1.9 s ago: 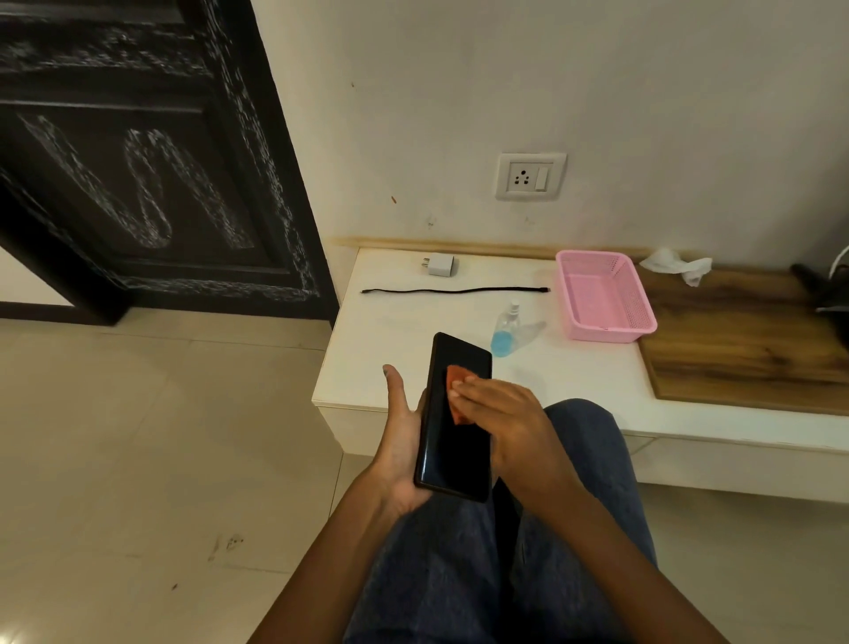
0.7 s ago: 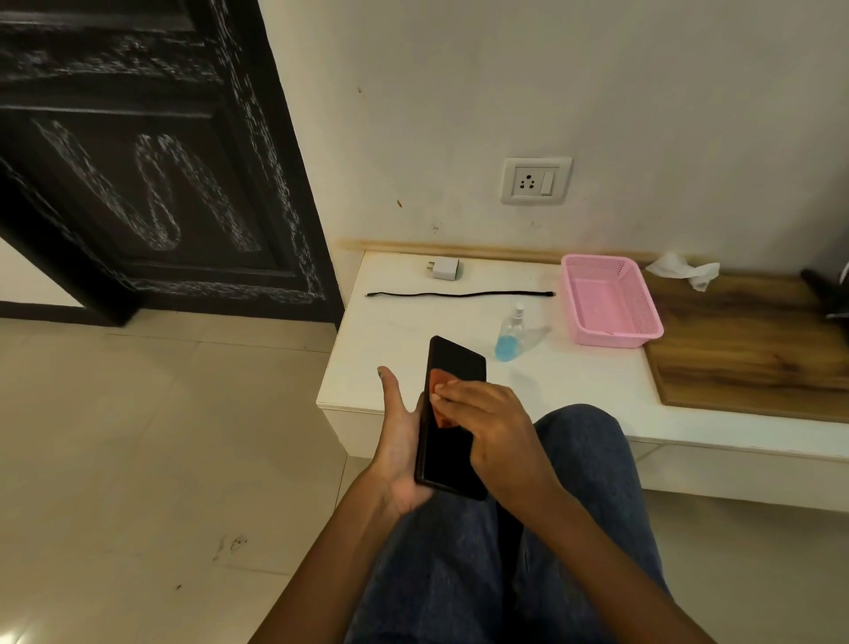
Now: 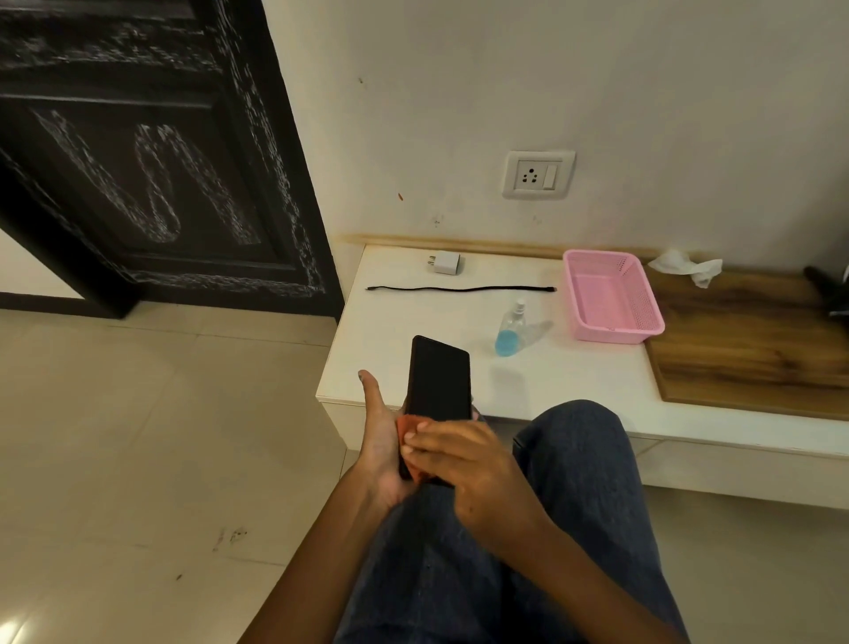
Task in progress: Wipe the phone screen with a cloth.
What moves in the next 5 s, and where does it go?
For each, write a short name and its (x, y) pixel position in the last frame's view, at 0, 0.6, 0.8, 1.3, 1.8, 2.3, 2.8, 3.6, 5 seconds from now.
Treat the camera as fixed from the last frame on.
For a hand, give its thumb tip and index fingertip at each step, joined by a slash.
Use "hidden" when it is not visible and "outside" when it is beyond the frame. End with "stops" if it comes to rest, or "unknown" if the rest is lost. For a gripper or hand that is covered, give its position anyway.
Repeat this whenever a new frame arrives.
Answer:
black smartphone: (438, 409) (432, 400) (430, 406) (426, 397) (426, 397) (418, 395) (417, 393) (443, 408) (463, 424)
orange cloth: (410, 441) (414, 428) (416, 437) (431, 417) (418, 432) (445, 425) (460, 421) (459, 449) (514, 402)
left hand: (370, 365)/(462, 404) (362, 358)/(454, 388) (362, 365)/(461, 396) (359, 357)/(455, 381) (353, 358)/(455, 379) (349, 360)/(451, 377) (349, 360)/(446, 375) (384, 366)/(461, 385) (407, 377)/(480, 391)
right hand: (433, 458)/(409, 445) (438, 458)/(411, 437) (446, 463)/(417, 441) (454, 452)/(429, 427) (445, 467)/(419, 445) (473, 451)/(448, 427) (479, 456)/(457, 431) (481, 444)/(443, 424) (529, 385)/(511, 383)

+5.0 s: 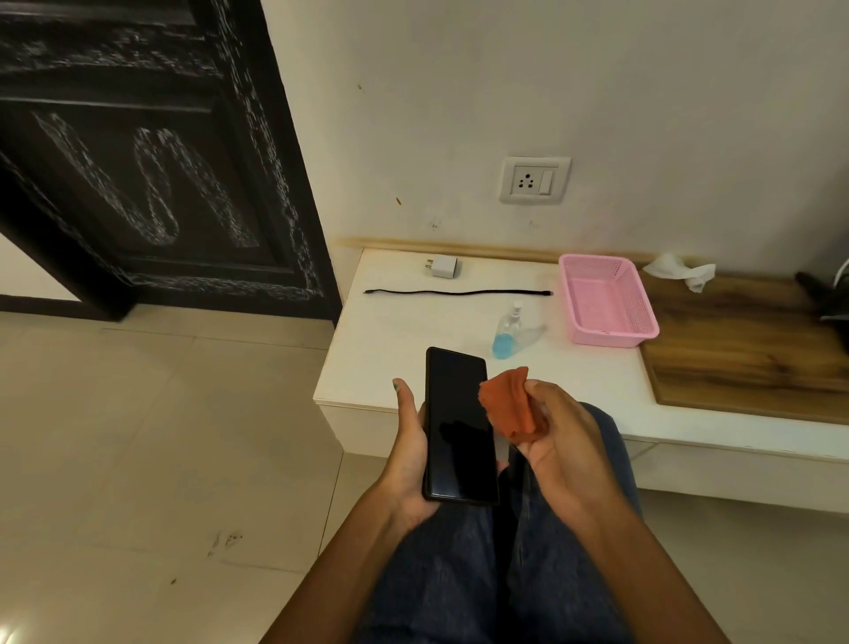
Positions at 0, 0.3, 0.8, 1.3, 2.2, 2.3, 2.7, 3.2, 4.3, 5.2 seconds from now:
black smartphone: (459, 425) (457, 424) (469, 427) (465, 423) (467, 427) (464, 425) (461, 428) (453, 416) (449, 414) (446, 413)
orange cloth: (509, 404) (510, 391) (505, 372) (510, 379) (482, 373) (494, 374) (505, 382) (493, 403) (471, 412) (464, 426)
left hand: (403, 379)/(476, 393) (403, 380)/(477, 391) (419, 375)/(500, 400) (416, 370)/(497, 397) (427, 375)/(500, 399) (419, 373)/(492, 399) (409, 376)/(495, 408) (400, 367)/(486, 397) (398, 365)/(478, 397) (397, 365)/(476, 400)
right hand: (524, 387)/(507, 384) (517, 384)/(513, 361) (510, 377)/(500, 349) (521, 425)/(504, 359) (492, 387)/(471, 355) (509, 400)/(485, 358) (529, 421)/(495, 371) (503, 435)/(483, 385) (484, 423)/(465, 391) (473, 433)/(455, 401)

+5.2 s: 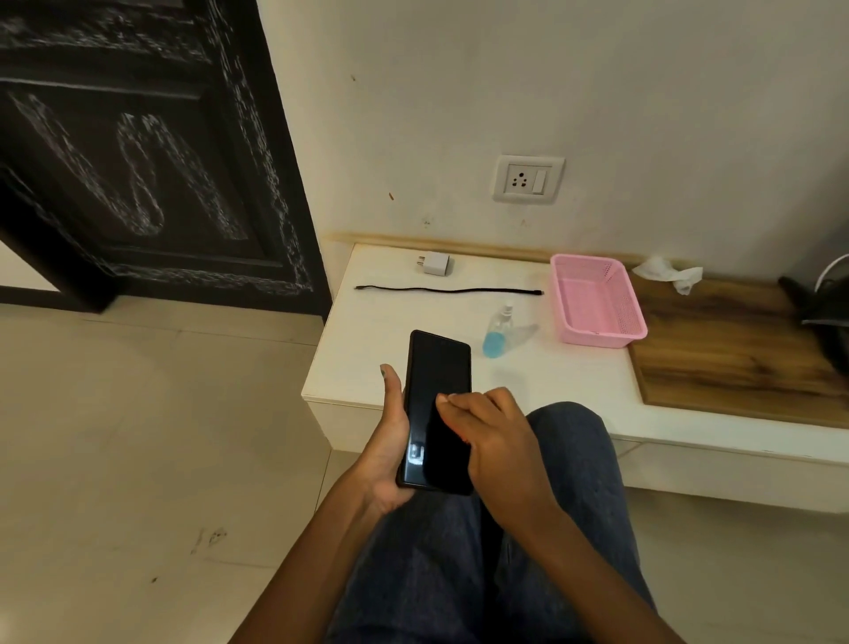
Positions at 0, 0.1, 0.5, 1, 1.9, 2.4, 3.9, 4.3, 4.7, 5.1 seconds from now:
black smartphone: (436, 412) (441, 406) (441, 411) (451, 413) (441, 419) (446, 418) (407, 389) (423, 401) (421, 408) (407, 415)
orange cloth: (454, 425) (461, 398) (454, 406) (460, 361) (435, 407) (439, 375) hidden hidden hidden hidden
left hand: (388, 363)/(467, 399) (395, 360)/(471, 395) (389, 362)/(468, 393) (405, 363)/(482, 395) (394, 361)/(467, 389) (378, 368)/(454, 381) (365, 359)/(431, 376) (385, 367)/(442, 380) (388, 370)/(443, 385) (382, 374)/(429, 381)
right hand: (463, 432)/(446, 399) (474, 413)/(456, 376) (470, 414)/(449, 379) (481, 376)/(454, 348) (441, 410)/(421, 387) (457, 387)/(436, 378) (442, 426)/(420, 410) (455, 372)/(426, 340) (433, 366)/(411, 334) (413, 414)/(382, 379)

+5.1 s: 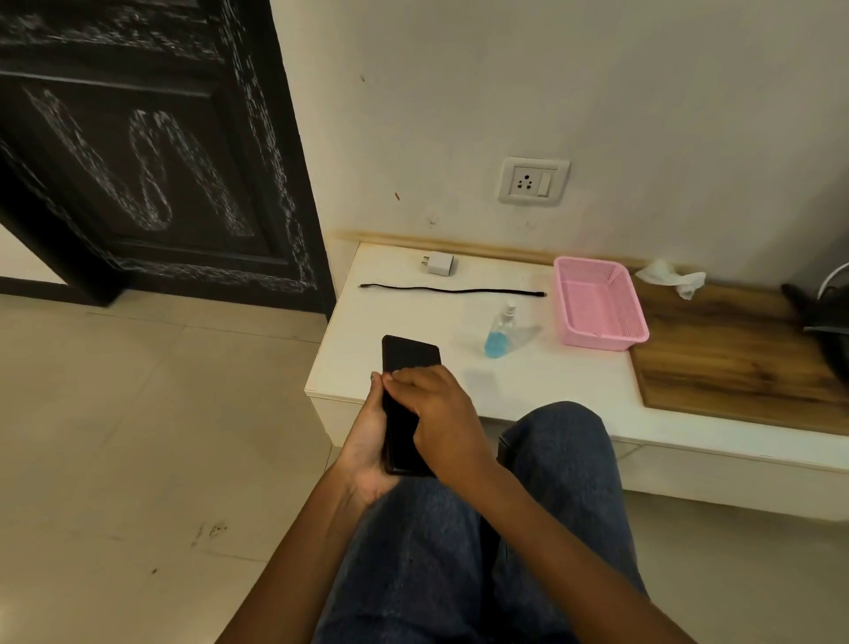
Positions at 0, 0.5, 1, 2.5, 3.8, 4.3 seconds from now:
black smartphone: (410, 410) (399, 397) (406, 389) (435, 375) (435, 352) (441, 352)
orange cloth: hidden hidden hidden (486, 402) (496, 358) (491, 356)
left hand: (386, 369)/(432, 377) (362, 370)/(422, 382) (368, 361)/(427, 373) (396, 349)/(445, 356) (410, 330)/(439, 345) (419, 327)/(434, 346)
right hand: (415, 409)/(385, 374) (427, 475)/(386, 450) (456, 424)/(428, 402) (492, 404)/(472, 378) (510, 359)/(504, 352) (499, 354)/(498, 349)

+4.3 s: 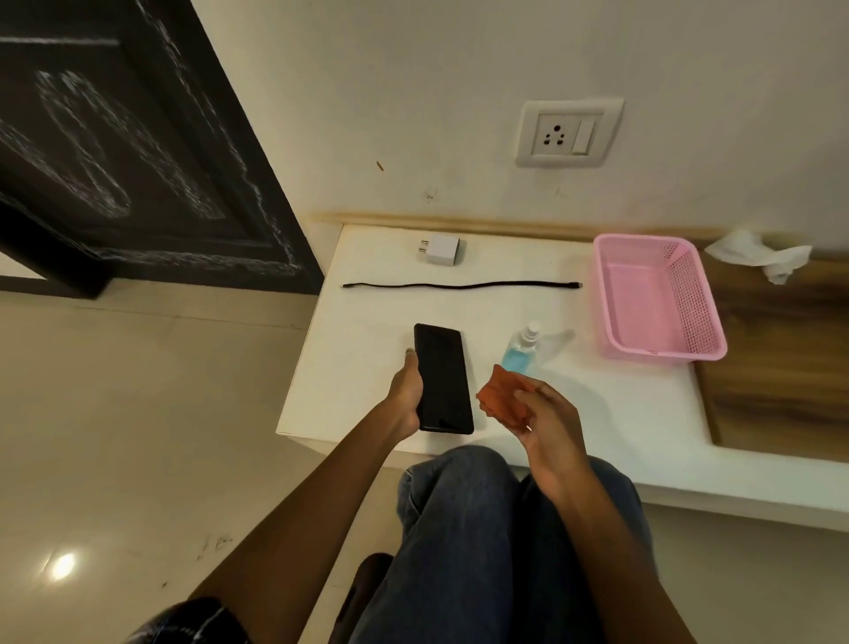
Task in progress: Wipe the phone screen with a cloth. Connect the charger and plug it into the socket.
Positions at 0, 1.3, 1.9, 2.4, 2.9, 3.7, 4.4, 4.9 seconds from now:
orange cloth: (505, 397) (542, 415) (528, 415) stops
white charger adapter: (443, 248) (443, 248) (443, 248) (443, 248) (438, 249) (359, 331) (368, 351) (367, 351)
left hand: (413, 349)/(435, 367) (409, 338)/(414, 351) (406, 341)/(410, 347) (371, 350)/(350, 336) (380, 358)/(351, 335) (372, 345)/(341, 324) (371, 348)/(349, 336) (371, 346)/(350, 334)
right hand: (517, 392)/(516, 380) (550, 403)/(541, 392) (585, 389)/(571, 379) (469, 303)/(458, 299) (441, 260)/(443, 227) (349, 348)/(349, 306) (346, 295)/(356, 289) (360, 283)/(363, 285)

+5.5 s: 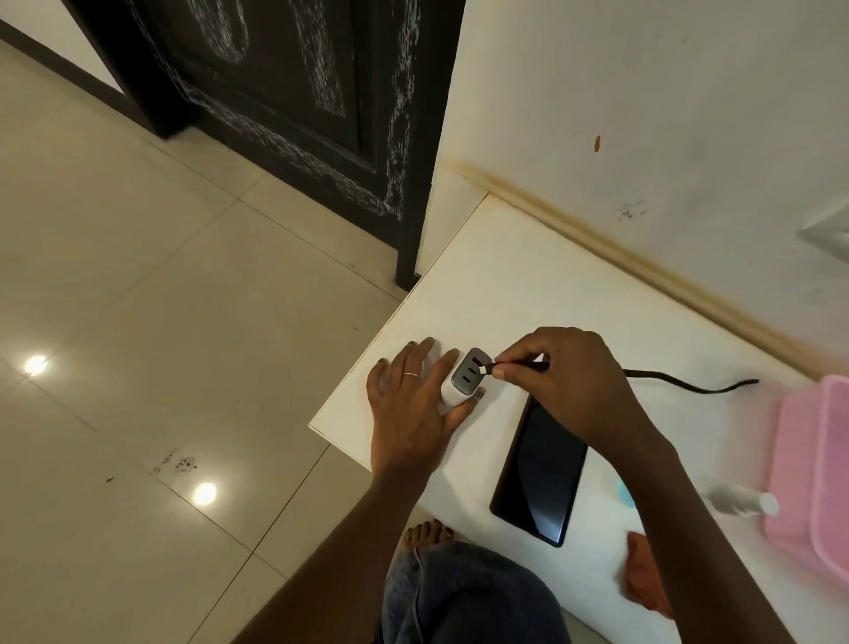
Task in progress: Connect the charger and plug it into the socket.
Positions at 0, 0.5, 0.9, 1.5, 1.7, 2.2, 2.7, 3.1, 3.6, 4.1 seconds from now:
white charger adapter: (464, 377) (463, 378) (465, 377) (466, 377) (469, 375) (468, 377) (463, 375) (472, 378) (541, 335) outside
black charging cable: (631, 373) (610, 352) (601, 347) (600, 342) (610, 343) (607, 347) (595, 343) (616, 361) (651, 334) outside
left hand: (476, 385)/(449, 348) (472, 384)/(450, 354) (472, 386)/(449, 355) (472, 389)/(448, 353) (472, 389)/(447, 352) (471, 390)/(448, 351) (467, 391)/(440, 346) (460, 389)/(450, 346) (474, 387)/(432, 334) outside/(756, 305)
right hand: (492, 363)/(494, 360) (480, 354)/(478, 356) (483, 351)/(482, 351) (492, 351)/(489, 353) (500, 356)/(495, 362) (489, 357)/(486, 358) (485, 362)/(487, 367) (453, 402)/(487, 331) (509, 369)/(566, 306) unknown

